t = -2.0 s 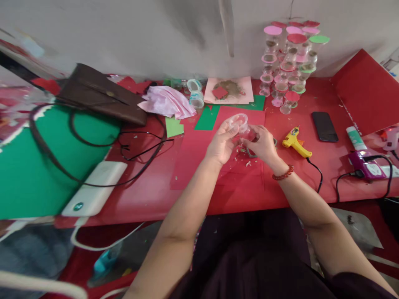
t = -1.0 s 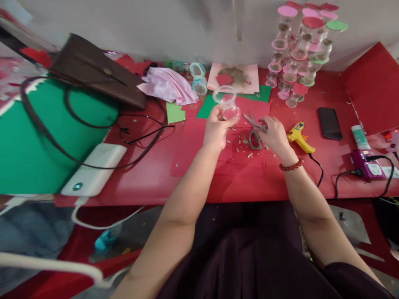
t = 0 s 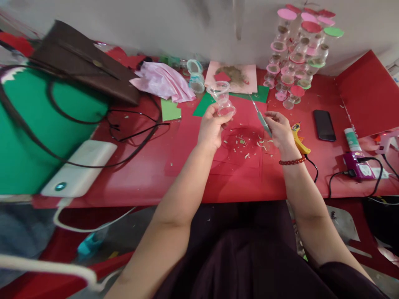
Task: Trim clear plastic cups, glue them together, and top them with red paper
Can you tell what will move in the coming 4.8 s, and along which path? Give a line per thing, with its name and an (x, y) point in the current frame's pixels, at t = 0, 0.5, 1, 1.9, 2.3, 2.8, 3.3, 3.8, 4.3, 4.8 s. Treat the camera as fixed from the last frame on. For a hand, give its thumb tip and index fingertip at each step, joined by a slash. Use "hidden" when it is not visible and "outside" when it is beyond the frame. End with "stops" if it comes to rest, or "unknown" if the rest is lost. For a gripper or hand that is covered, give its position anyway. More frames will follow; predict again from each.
clear plastic cup assembly: (223, 99) (225, 102) (233, 109) (275, 115) (266, 120) (268, 119) (267, 120) (267, 119) (275, 116) (272, 116)
gray-handled scissors: (262, 119) (260, 111) stops
jagged red paper scrap: hidden hidden hidden (237, 116) (237, 116) (237, 116) (236, 115) (203, 100) (193, 106) (193, 106)
left hand: (233, 112)/(225, 104) (236, 116)/(227, 108) (240, 121)/(231, 113) (223, 115)/(222, 106) (207, 133)/(206, 125) (208, 133)/(203, 127) (232, 124)/(224, 114) (203, 108)/(199, 101) (204, 139)/(201, 135) (220, 145)/(212, 144)
right hand: (261, 116)/(263, 114) (259, 119)/(259, 110) (267, 129)/(263, 124) (262, 120)/(263, 119) (256, 123)/(257, 123) (258, 122)/(259, 123) (258, 124)/(258, 123) (259, 124)/(259, 122) (264, 119)/(263, 120) (262, 119)/(262, 122)

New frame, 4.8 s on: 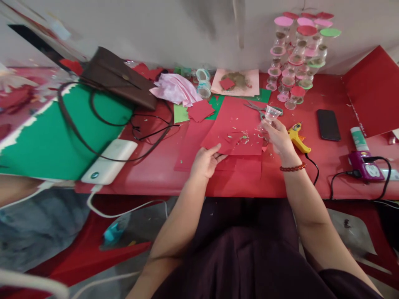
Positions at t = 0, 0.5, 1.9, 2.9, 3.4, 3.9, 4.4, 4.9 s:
clear plastic cup assembly: (270, 116) (275, 114) (264, 114) (252, 123) (254, 129) (267, 134) (296, 138) (294, 142)
large red paper sheet: (236, 128) (230, 126) (171, 143) (140, 247) (97, 266) (33, 294) (123, 261) (166, 210)
left hand: (221, 144)/(215, 143) (230, 148)/(222, 139) (183, 169)/(178, 161) (126, 248)/(129, 241) unknown
right hand: (260, 119)/(262, 122) (264, 116)/(264, 119) (261, 121)/(268, 117) (235, 130)/(241, 132) (236, 133)/(242, 132) (248, 136)/(255, 137) (273, 138)/(281, 142) (270, 143)/(279, 148)

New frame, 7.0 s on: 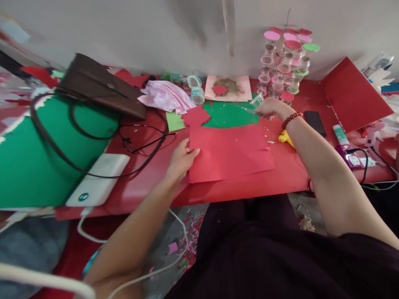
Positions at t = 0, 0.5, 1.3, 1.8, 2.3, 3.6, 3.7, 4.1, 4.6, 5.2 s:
clear plastic cup assembly: (257, 101) (253, 124) (263, 116) (243, 118) (244, 121) (237, 115) (234, 114) (234, 128) (235, 135) (233, 136)
gray-handled scissors: (253, 112) (247, 127) (249, 130) stops
large red paper sheet: (228, 153) (239, 152) stops
right hand: (253, 116)/(258, 118) (249, 127)/(254, 128) (251, 125)/(256, 118) (247, 130)/(253, 118) (251, 125)/(252, 126) (250, 128)/(248, 136) (251, 128)/(249, 135) (255, 134)/(252, 128) (250, 131)/(253, 126) (253, 130)/(255, 126)

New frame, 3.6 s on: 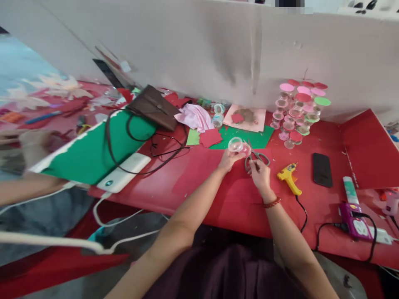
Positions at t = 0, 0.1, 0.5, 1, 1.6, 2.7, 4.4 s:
clear plastic cup assembly: (239, 148) (237, 147) (236, 157) (236, 163) stops
small red paper piece: (237, 118) (237, 118) (237, 118) (237, 118) (237, 118) (244, 111) hidden
left hand: (247, 154)/(244, 145) (246, 152)/(243, 144) (242, 166)/(241, 158) (241, 174)/(242, 163) (228, 146)/(231, 146) (233, 150)/(234, 150) (232, 150)/(234, 151)
right hand: (250, 160)/(248, 166) (252, 160)/(249, 165) (256, 166)/(256, 159) (253, 161)/(258, 156) (255, 161)/(259, 157) (249, 114)/(250, 113) unknown

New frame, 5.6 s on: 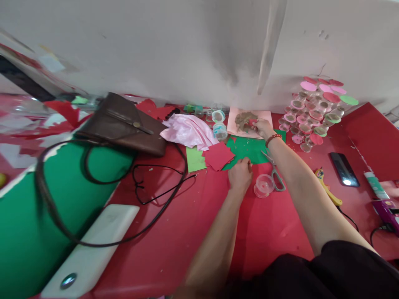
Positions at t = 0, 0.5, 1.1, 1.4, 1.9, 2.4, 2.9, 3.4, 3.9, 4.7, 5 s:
small red paper piece: (252, 124) (257, 124) (270, 134) (273, 160) (272, 182) (271, 180) (280, 166) (273, 179) (264, 180) (270, 182) (270, 182)
left hand: (249, 165)/(249, 164) (249, 165)/(249, 165) (249, 164)/(249, 164) (249, 163)/(249, 164) (249, 163)/(250, 164) (250, 163)/(250, 163) (245, 164)/(249, 164) (242, 152)/(245, 154) (243, 151)/(248, 155) (262, 172)/(258, 173) (263, 171)/(257, 174)
right hand: (252, 124)/(253, 121) (256, 124)/(258, 121) (269, 134)/(271, 132) (273, 157)/(278, 154) (269, 173)/(271, 173) (274, 169)/(266, 173) (284, 161)/(285, 160) (273, 169)/(274, 171) (270, 164)/(267, 164) (265, 180)/(275, 190) (265, 181)/(275, 188)

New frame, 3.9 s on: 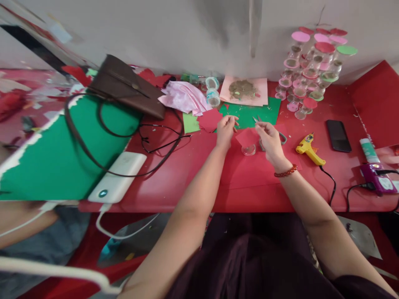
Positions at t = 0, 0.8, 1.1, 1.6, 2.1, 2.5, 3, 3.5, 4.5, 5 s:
small red paper piece: (247, 137) (250, 137) (250, 137) (249, 138) (249, 138) (251, 135) (254, 131) (263, 132) (282, 112) (284, 113)
left hand: (233, 116)/(237, 120) (247, 132)/(244, 134) (248, 131)/(243, 134) (249, 132)/(244, 133) (248, 132)/(243, 133) (211, 118)/(214, 117) (229, 120)/(230, 123) (232, 125)/(233, 126) (249, 150)/(252, 140) (238, 133)/(240, 119)
right hand: (255, 124)/(254, 126) (248, 138)/(257, 147) (248, 139)/(257, 145) (251, 140)/(257, 146) (252, 139)/(258, 145) (253, 135)/(264, 143) (260, 124)/(269, 138) (268, 128)/(268, 125) (266, 126)/(268, 121) (297, 147)/(299, 135)

